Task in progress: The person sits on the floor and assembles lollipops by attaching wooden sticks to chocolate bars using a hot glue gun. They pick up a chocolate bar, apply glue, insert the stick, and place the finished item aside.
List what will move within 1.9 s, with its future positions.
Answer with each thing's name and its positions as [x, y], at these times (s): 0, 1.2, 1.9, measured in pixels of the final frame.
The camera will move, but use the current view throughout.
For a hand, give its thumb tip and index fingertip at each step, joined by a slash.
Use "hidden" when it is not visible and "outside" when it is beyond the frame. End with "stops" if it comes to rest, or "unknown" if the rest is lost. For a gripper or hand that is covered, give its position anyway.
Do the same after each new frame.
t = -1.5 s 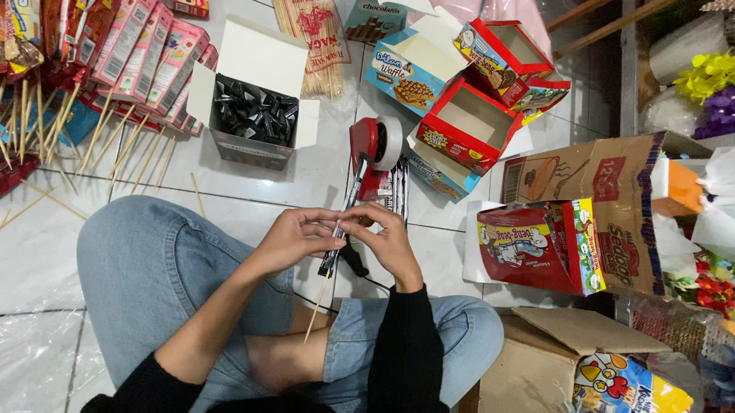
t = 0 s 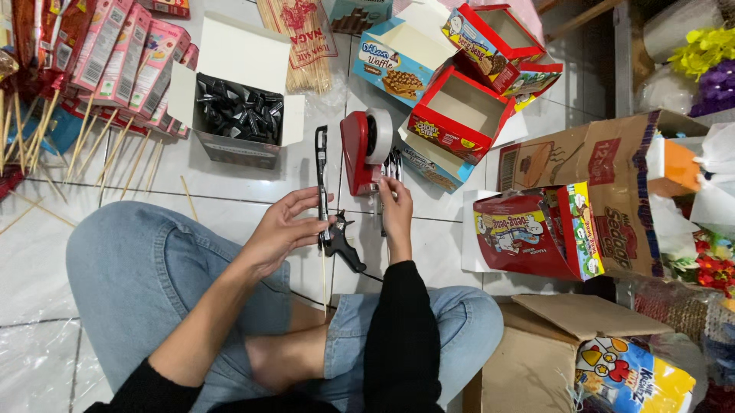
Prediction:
small strip of clear tape: hidden [378, 191] [359, 211]
right hand: [381, 180]/[383, 178] [381, 194]/[406, 181] [370, 207]/[387, 194]

